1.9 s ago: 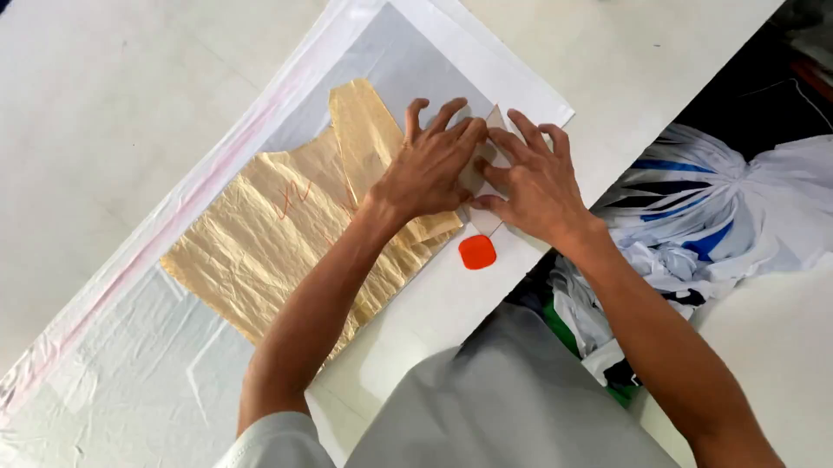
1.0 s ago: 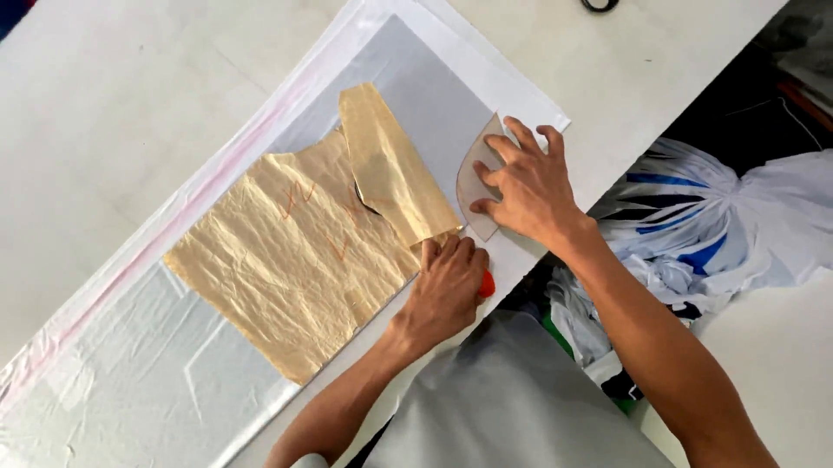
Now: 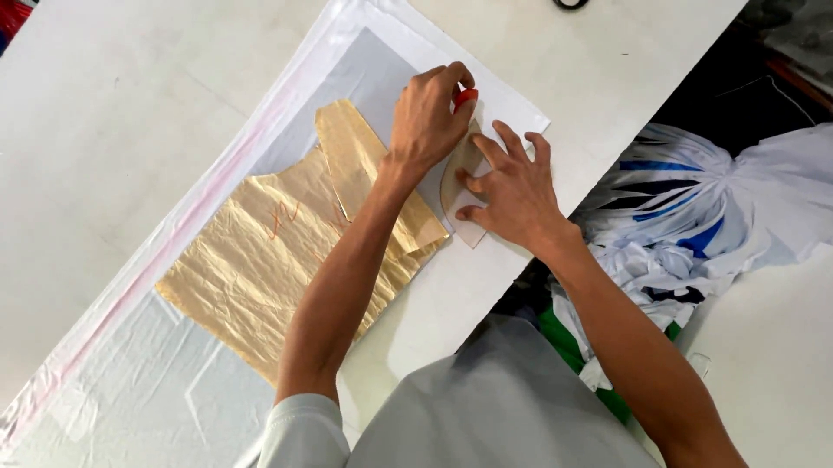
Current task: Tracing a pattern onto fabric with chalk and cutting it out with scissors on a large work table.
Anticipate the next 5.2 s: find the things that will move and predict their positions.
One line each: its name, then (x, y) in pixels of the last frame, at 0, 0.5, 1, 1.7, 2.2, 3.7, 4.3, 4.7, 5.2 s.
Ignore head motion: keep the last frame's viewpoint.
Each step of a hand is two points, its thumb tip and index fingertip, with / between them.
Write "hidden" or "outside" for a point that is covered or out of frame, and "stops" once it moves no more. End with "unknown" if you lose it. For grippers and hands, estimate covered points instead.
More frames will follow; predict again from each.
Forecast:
red tailor's chalk: (466, 99) (469, 100) (471, 99) (460, 114) (446, 137) (434, 185) (440, 206) (446, 222) (452, 234)
left hand: (463, 98)/(464, 93) (471, 97)/(468, 96) (473, 97)/(471, 94) (463, 113)/(458, 113) (452, 147)/(449, 130) (437, 192)/(429, 183) (451, 209)/(437, 200) (454, 222)/(439, 216) (458, 234)/(454, 237)

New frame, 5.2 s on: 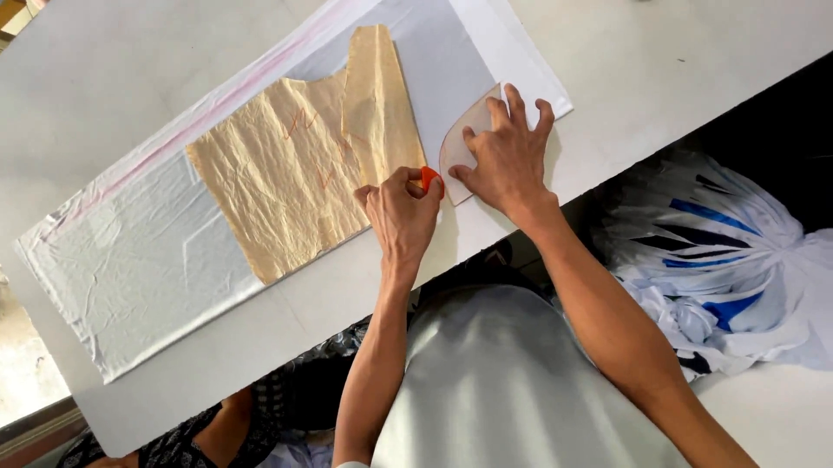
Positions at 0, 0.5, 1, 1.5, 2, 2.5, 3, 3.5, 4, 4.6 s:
red tailor's chalk: (428, 179) (435, 199) (433, 243) (445, 236) (464, 245) (495, 224) (604, 66) (627, 47) stops
curved cardboard template: (467, 151) (468, 147) (502, 158) (527, 165) (519, 163) (519, 163) (519, 163) (519, 163) (512, 165) (533, 180)
left hand: (434, 182)/(431, 185) (443, 202)/(429, 194) (438, 246)/(424, 238) (441, 241)/(438, 226) (450, 249)/(455, 230) (485, 224)/(490, 213) (605, 58)/(598, 67) (629, 58)/(595, 61) (566, 99)/(553, 103) (562, 141)/(556, 140)
right hand: (450, 171)/(468, 144) (452, 169)/(466, 139) (485, 175)/(502, 146) (530, 177)/(560, 154) (453, 248)/(461, 223) (587, 138)/(594, 127) outside outside outside outside

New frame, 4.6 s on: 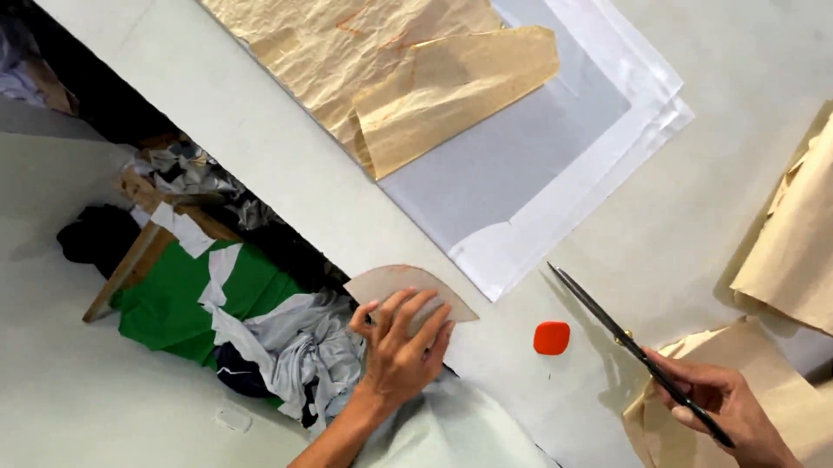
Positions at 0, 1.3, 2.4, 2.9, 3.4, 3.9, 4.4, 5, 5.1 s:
curved cardboard template: (406, 292) (389, 292) stops
black tailor's scissors: (633, 346) (609, 325) (601, 310) (599, 306) (601, 298) (597, 287) (594, 280) (592, 270) (593, 269)
left hand: (448, 316)/(447, 312) (497, 309)/(498, 289) (491, 302)/(493, 286) (489, 297)/(490, 283) (487, 297)/(488, 283) (484, 296)/(486, 282) stops
right hand: (669, 411)/(646, 352) (642, 380)/(623, 324) (629, 359)/(612, 304) (628, 352)/(607, 297) (625, 343)/(604, 288) (625, 329)/(601, 274) (620, 320)/(595, 266) (617, 308)/(590, 255) (619, 307)/(591, 255)

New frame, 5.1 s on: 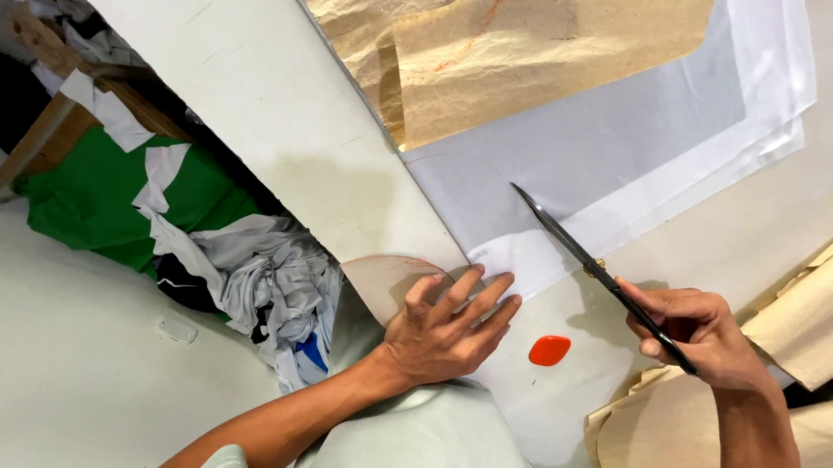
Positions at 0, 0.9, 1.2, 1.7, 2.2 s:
black tailor's scissors: (605, 278) (607, 257) (607, 247) (615, 232) (624, 209)
left hand: (504, 313)/(510, 303) (497, 311)/(508, 300) (494, 310)/(508, 299) (493, 306)/(506, 297) (492, 301)/(502, 292)
right hand: (641, 346)/(625, 281) (648, 325)/(626, 255) (656, 318)/(628, 246) (671, 302)/(635, 226) (698, 275)/(646, 200)

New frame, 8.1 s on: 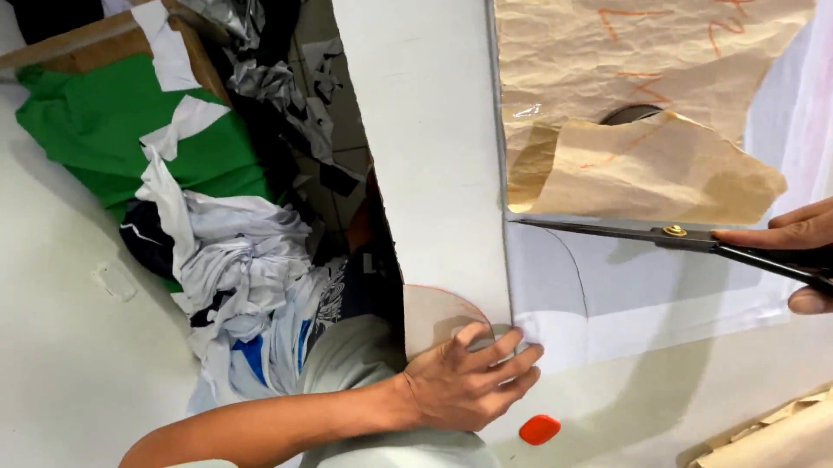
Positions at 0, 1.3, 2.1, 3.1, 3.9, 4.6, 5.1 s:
curved cardboard template: (440, 319) (440, 319) (440, 319) (440, 319) (504, 459) (421, 447) (392, 449)
black tailor's scissors: hidden hidden (619, 442) (585, 459) stops
crinkled brown paper pattern: (638, 85) (638, 85) (638, 85) (638, 85) (638, 85) (728, 68) (736, 100)
small white-grey fabric offcut: hidden (544, 298) (558, 304) (555, 420) hidden hidden hidden
left hand: (514, 379)/(523, 369) (512, 383)/(524, 372) (568, 398)/(585, 401) (516, 400)/(512, 385) (661, 165)/(669, 124) (628, 166)/(647, 151) (634, 194)/(654, 181)

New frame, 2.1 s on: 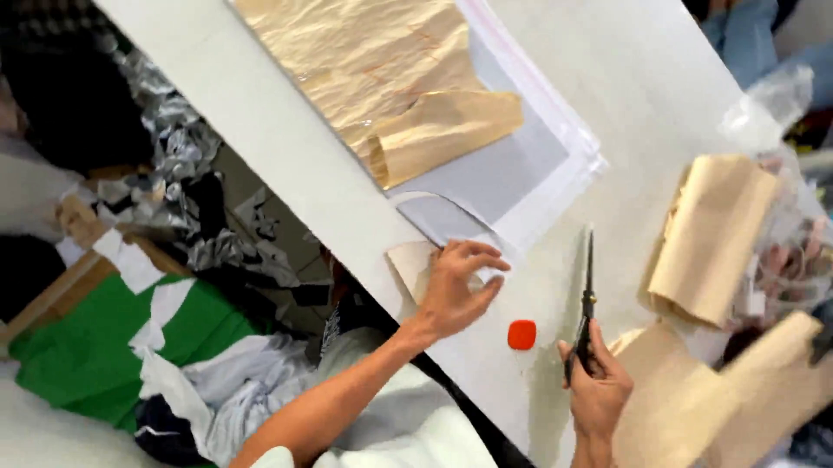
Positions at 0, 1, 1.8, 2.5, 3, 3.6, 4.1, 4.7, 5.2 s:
curved cardboard template: (413, 266) (413, 266) (522, 379) (487, 452) outside outside hidden hidden hidden
black tailor's scissors: (587, 312) (576, 342) stops
crinkled brown paper pattern: (371, 65) (371, 65) (371, 65) (420, 57) (431, 66) (417, 80) (432, 79) stops
small white-grey fabric offcut: (449, 225) (457, 266) hidden hidden hidden hidden hidden hidden hidden
brown wooden drawer: hidden hidden hidden hidden (502, 453) (502, 453) (485, 451) (518, 436) (518, 436)
left hand: (499, 280)/(506, 272) (424, 266)/(417, 260) (431, 114)/(427, 96) (425, 127)/(428, 114) (430, 135)/(434, 123) (439, 115)/(445, 107) (492, 183)/(505, 172) (499, 202)/(517, 179) (495, 209)/(512, 185)
right hand: (560, 346)/(594, 321) (532, 366)/(549, 354) (536, 393)/(539, 397) (486, 445)/(491, 428) outside/(458, 453) outside (495, 448)/(498, 463) (475, 243)/(477, 257) (481, 231)/(490, 235)

